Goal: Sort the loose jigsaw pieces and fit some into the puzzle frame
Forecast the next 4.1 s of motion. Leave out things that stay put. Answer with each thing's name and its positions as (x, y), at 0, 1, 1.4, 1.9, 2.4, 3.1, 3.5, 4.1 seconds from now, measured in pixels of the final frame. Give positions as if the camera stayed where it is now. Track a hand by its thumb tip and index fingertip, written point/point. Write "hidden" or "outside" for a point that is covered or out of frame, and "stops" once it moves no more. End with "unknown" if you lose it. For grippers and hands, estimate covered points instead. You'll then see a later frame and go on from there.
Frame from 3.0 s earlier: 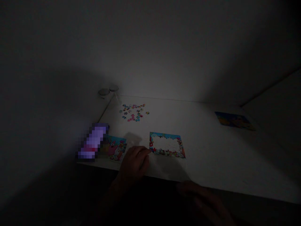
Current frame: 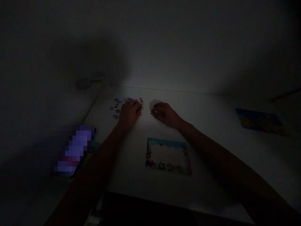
left hand: (140, 111)/(141, 109) (150, 118)/(152, 110) (138, 109)/(143, 103) (125, 110)/(129, 105) (120, 108)/(124, 102) (119, 109)/(127, 106) (127, 116)/(128, 111) (138, 112)/(141, 110)
right hand: (153, 117)/(150, 116) (158, 118)/(158, 117) (153, 122)/(149, 118) (150, 126)/(146, 118) (148, 129)/(142, 118) (150, 125)/(148, 117) (151, 120)/(151, 118) (155, 117)/(152, 115)

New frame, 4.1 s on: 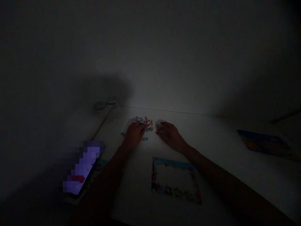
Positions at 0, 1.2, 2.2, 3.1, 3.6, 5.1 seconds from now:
red and pink jigsaw piece: hidden hidden hidden (164, 138) (173, 146) (169, 140)
left hand: (144, 129)/(147, 127) (149, 134)/(151, 130) (142, 131)/(146, 126) (145, 129)/(146, 125) (145, 129)/(147, 128) (159, 141)/(163, 137)
right hand: (159, 134)/(157, 132) (159, 136)/(157, 134) (160, 135)/(159, 132) (167, 142)/(167, 140) (174, 148)/(173, 144) (174, 145)/(169, 139)

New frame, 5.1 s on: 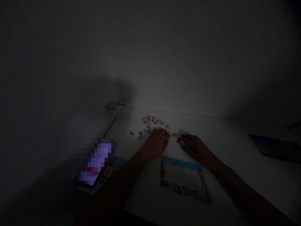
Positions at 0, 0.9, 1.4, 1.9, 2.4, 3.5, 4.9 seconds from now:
yellow multicolored jigsaw piece: (174, 134) (174, 134) (174, 134) (174, 134) (180, 136) (179, 144) (179, 144)
left hand: (168, 141)/(171, 138) (169, 145)/(173, 141) (162, 138)/(166, 136) (153, 130)/(157, 127) (164, 138)/(167, 136) (165, 140)/(164, 140) (151, 139)/(153, 133)
right hand: (182, 146)/(177, 140) (181, 146)/(177, 141) (182, 146)/(177, 141) (182, 146)/(177, 140) (179, 145)/(175, 135) (188, 145)/(183, 143) (183, 145)/(180, 143)

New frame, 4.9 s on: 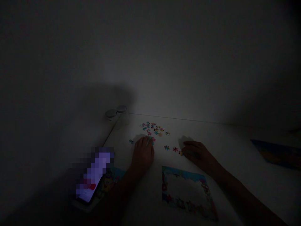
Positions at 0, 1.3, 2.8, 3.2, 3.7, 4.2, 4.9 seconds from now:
left hand: (151, 147)/(153, 141) (153, 147)/(157, 141) (157, 153)/(162, 149) (154, 148)/(158, 143) (158, 150)/(159, 149) (160, 158)/(163, 153) (154, 148)/(152, 147)

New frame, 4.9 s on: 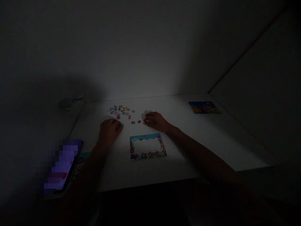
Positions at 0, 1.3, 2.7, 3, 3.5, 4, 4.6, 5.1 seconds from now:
left hand: (122, 126)/(121, 126) (143, 159)/(142, 133) (130, 128)/(131, 128) (125, 126)/(127, 122) (122, 125)/(123, 120) (117, 124)/(120, 121) stops
right hand: (146, 124)/(144, 123) (146, 122)/(144, 121) (127, 111)/(124, 112) (126, 110)/(124, 109) (127, 111)/(125, 113) (127, 113)/(124, 113) (129, 112)/(125, 112) (132, 109)/(128, 109)

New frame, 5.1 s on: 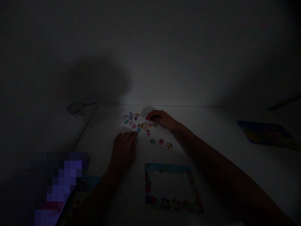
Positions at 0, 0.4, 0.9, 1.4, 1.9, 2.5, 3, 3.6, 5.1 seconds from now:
left hand: (132, 142)/(138, 135) (131, 142)/(136, 137) (126, 142)/(131, 134) (128, 143)/(125, 135) (121, 143)/(122, 134) (122, 142)/(122, 143) (123, 141)/(123, 142) (124, 140)/(124, 141) (127, 139)/(128, 132)
right hand: (152, 121)/(147, 120) (151, 123)/(146, 122) (147, 125)/(143, 124) (148, 122)/(144, 122) (148, 121)/(144, 121) (148, 122)/(144, 122) (146, 133)/(144, 130) (147, 118)/(146, 120) (147, 118)/(146, 120)

